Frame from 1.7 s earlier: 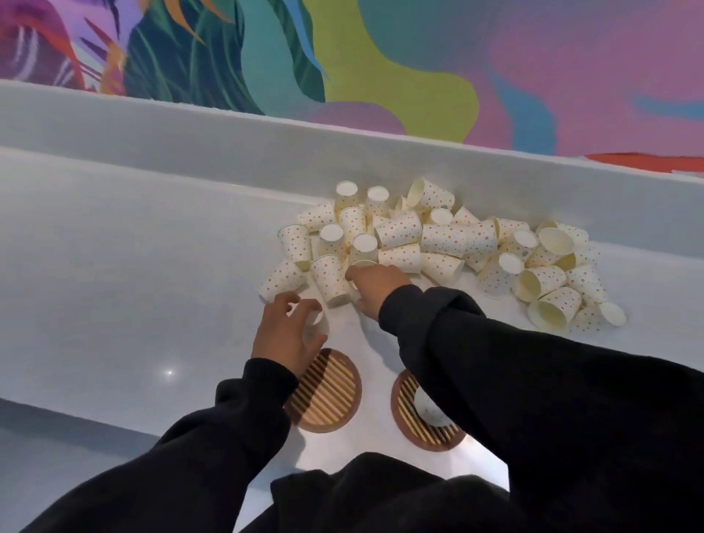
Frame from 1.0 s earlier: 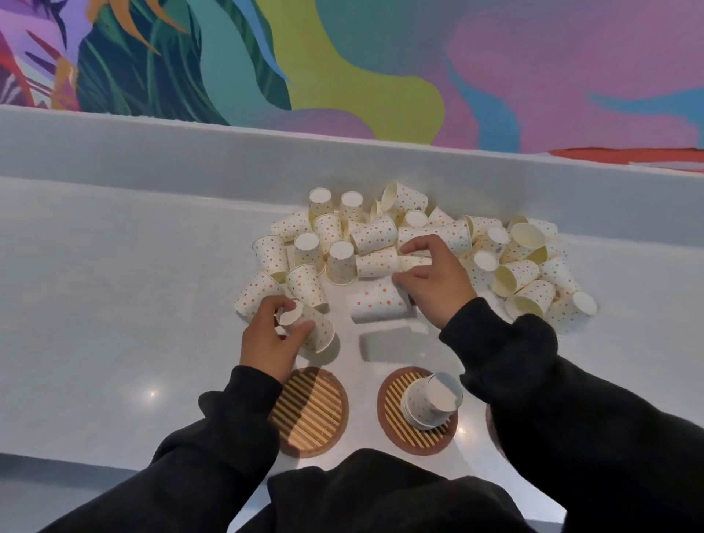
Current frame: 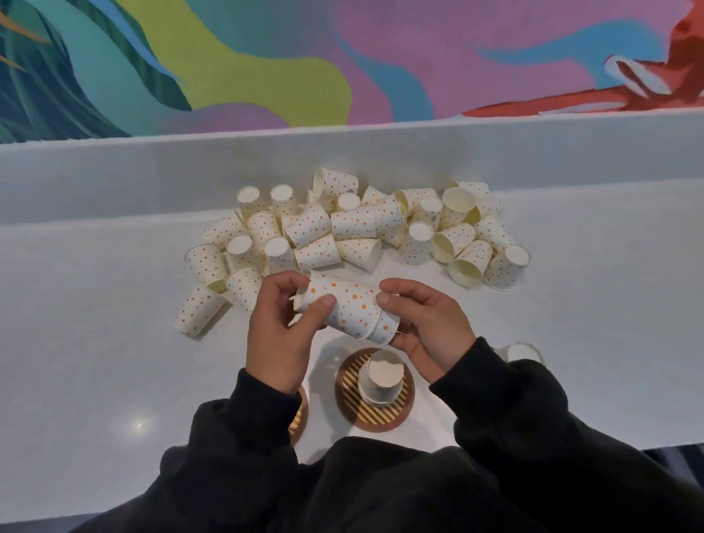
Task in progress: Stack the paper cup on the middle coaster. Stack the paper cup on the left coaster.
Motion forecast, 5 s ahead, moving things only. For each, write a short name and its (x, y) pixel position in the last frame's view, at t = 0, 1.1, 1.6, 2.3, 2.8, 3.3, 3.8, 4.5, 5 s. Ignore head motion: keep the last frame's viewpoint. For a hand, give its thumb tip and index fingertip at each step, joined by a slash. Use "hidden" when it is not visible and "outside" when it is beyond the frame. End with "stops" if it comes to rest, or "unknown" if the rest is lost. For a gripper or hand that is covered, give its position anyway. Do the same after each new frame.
dotted paper cup: (341, 304) (382, 327) (406, 341) hidden hidden hidden hidden hidden hidden
dotted paper cup: (245, 288) (280, 302) (366, 312) (386, 358) (382, 373) stops
dotted paper cup: (198, 311) (198, 311) (198, 311) (198, 311) (198, 311) (198, 311) (198, 311) (228, 303) (234, 322)
dotted paper cup: (279, 256) (279, 256) (279, 256) (279, 256) (279, 256) (279, 256) (279, 256) (279, 277) (251, 288)
left hand: (328, 296)/(307, 284) (270, 310)/(285, 284) (377, 329)/(354, 278) (406, 381)/(391, 329) (397, 396)/(380, 348) (386, 409)/(357, 340) (224, 332)/(202, 307) (222, 328)/(204, 303) (254, 333)/(236, 313)
right hand: (377, 302)/(377, 289) (413, 323)/(397, 306) (416, 328)/(402, 308) (410, 343)/(398, 341) (395, 343)/(389, 350) (393, 328)/(388, 331) (295, 252)/(295, 238) (283, 262)/(286, 267) (256, 278)/(260, 266)

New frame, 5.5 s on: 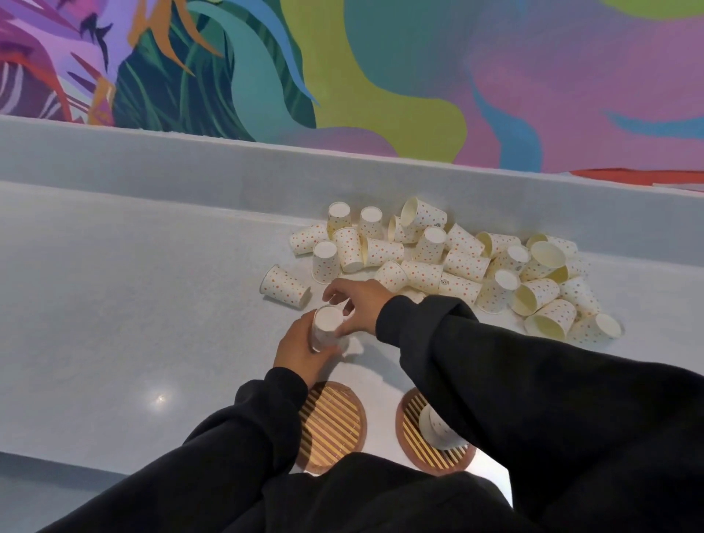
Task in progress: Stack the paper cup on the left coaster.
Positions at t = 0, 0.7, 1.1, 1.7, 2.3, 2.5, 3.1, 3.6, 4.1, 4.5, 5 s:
dotted paper cup: (329, 327) (329, 329) (330, 357) hidden hidden hidden hidden hidden hidden hidden hidden
dotted paper cup: (388, 277) (362, 287) (341, 319) (478, 345) (462, 413) (458, 413) (457, 408) (457, 408) hidden hidden hidden
dotted paper cup: (404, 284) (404, 284) (404, 284) (404, 284) (404, 284) (404, 284) (394, 280) (401, 311) (421, 327) (512, 377) (483, 411)
dotted paper cup: (460, 293) (460, 293) (460, 293) (460, 293) (460, 293) (460, 293) (450, 313) (480, 300) (482, 401) (472, 423) hidden
left hand: (343, 345)/(323, 314) (342, 354)/(323, 324) (351, 365)/(332, 328) (494, 401)/(470, 325) (484, 449)/(479, 399) (477, 448)/(475, 397) (391, 311)/(381, 273) (400, 328)/(386, 297) (428, 339)/(409, 313) (500, 399)/(508, 344) (492, 433)/(492, 383)
right hand: (335, 334)/(330, 301) (358, 288)/(369, 270) (340, 324)/(349, 296) (491, 370)/(495, 313) (483, 438)/(481, 387) (481, 438)/(477, 389) (447, 326)/(453, 304) (474, 309)/(489, 281) (472, 427)/(489, 368) (465, 432)/(473, 377) (455, 444)/(461, 386)

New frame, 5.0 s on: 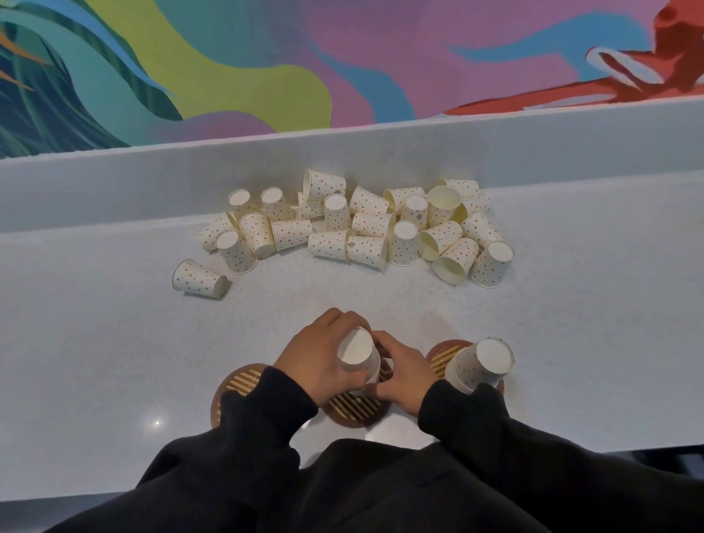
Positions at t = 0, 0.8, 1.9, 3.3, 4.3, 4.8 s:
dotted paper cup: (328, 244) (328, 244) (330, 285) (353, 352) (355, 356) (361, 362)
dotted paper cup: (367, 251) (367, 251) (368, 271) hidden hidden hidden
left hand: (373, 373)/(370, 328) (319, 288)/(318, 253) (321, 299)/(323, 269) (371, 391)/(344, 343) (365, 397)/(345, 357) (366, 403)/(353, 363)
right hand: (354, 392)/(359, 339) (370, 262)/(374, 227) (350, 261)/(364, 244) (355, 398)/(363, 346) (359, 397)/(363, 351) (376, 402)/(391, 341)

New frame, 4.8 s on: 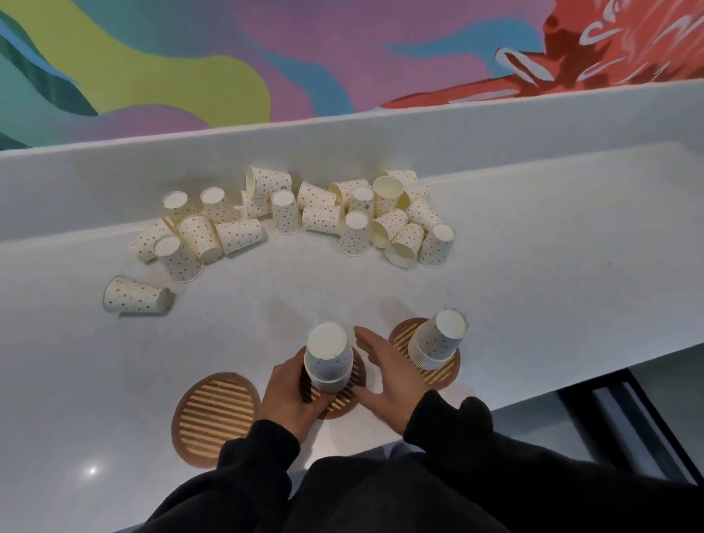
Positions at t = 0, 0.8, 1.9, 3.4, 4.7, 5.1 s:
dotted paper cup: (437, 244) (443, 243) (487, 291) hidden hidden hidden
dotted paper cup: (405, 245) (405, 245) (404, 255) (445, 327) (462, 323) (462, 323)
dotted paper cup: (424, 214) (424, 214) (424, 214) (424, 214) (437, 215) (428, 243)
left hand: (339, 390)/(322, 354) (450, 245)/(443, 226) (413, 271)/(392, 243) (455, 352)/(419, 312) (449, 264)/(430, 225) (452, 262)/(421, 226)
right hand: (350, 387)/(357, 326) (433, 252)/(448, 228) (485, 304)/(476, 264) (443, 356)/(426, 317) (449, 234)/(449, 206) (442, 220)/(426, 198)

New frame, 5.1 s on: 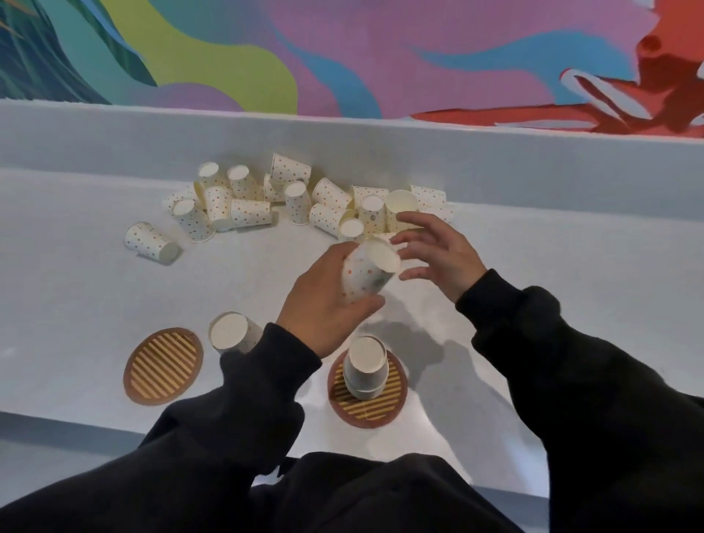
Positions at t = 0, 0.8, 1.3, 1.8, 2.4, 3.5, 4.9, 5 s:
dotted paper cup: (368, 269) (367, 357) (367, 361) (367, 374) hidden hidden hidden hidden
dotted paper cup: (389, 244) (387, 244) (387, 250) (391, 328) (371, 357) (370, 364) hidden hidden
dotted paper cup: (351, 231) (351, 231) (351, 231) (351, 231) (351, 231) (351, 233) (377, 375) (373, 385)
dotted paper cup: (438, 212) (438, 212) (438, 212) (438, 212) (438, 212) (424, 220) (412, 297) (395, 314)
left hand: (383, 297)/(364, 249) (390, 386)/(371, 333) (376, 399)/(364, 337) (378, 396)/(367, 353) (368, 395)/(360, 351) (354, 280)/(349, 235) (389, 378)/(377, 340) (388, 384)/(373, 342)
right hand: (399, 249)/(398, 221) (393, 247)/(414, 245) (389, 268)/(401, 245) (412, 345)/(387, 301) (383, 382)/(368, 334) (422, 241)/(430, 211) (417, 313)/(430, 251) (399, 331)/(411, 267)

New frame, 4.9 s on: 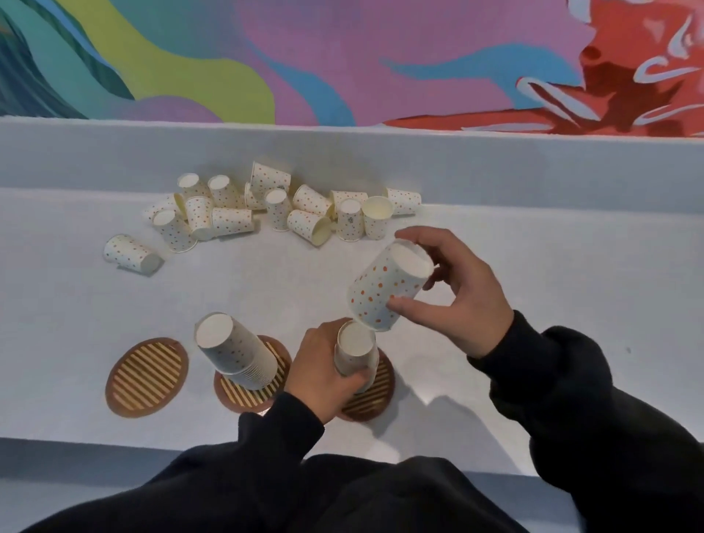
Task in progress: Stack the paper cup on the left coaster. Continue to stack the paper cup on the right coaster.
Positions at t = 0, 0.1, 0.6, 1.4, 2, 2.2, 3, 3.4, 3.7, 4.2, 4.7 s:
dotted paper cup: (389, 285) (375, 302) (356, 347) (351, 360) (351, 360) hidden hidden hidden hidden hidden hidden
dotted paper cup: (132, 255) (132, 255) (132, 255) (132, 255) (132, 255) (132, 255) (166, 259) (200, 215) (207, 222) (212, 239) hidden
dotted paper cup: (232, 221) (232, 221) (232, 221) (232, 221) (232, 221) (232, 221) (228, 224) (226, 246) (238, 253) hidden hidden
dotted paper cup: (174, 230) (174, 230) (174, 230) (174, 230) (174, 230) (174, 230) (174, 230) (175, 227) (176, 225) (178, 214) (221, 220)
left hand: (374, 368)/(360, 331) (373, 375)/(356, 335) (380, 379)/(354, 333) (352, 382)/(332, 314) (119, 276)/(120, 256) (102, 271)/(109, 247) (147, 270)/(147, 240) (154, 220)/(158, 204) (167, 238)/(175, 211) (157, 200)/(158, 199) (190, 221)/(189, 211)
right hand: (394, 298)/(403, 239) (379, 317)/(386, 256) (350, 370)/(355, 321) (356, 368)/(367, 301) (159, 258)/(165, 229) (124, 221)/(136, 201) (148, 237)/(167, 215) (156, 213)/(185, 204) (169, 225)/(203, 212) (167, 231)/(201, 217) (222, 218)/(224, 198)

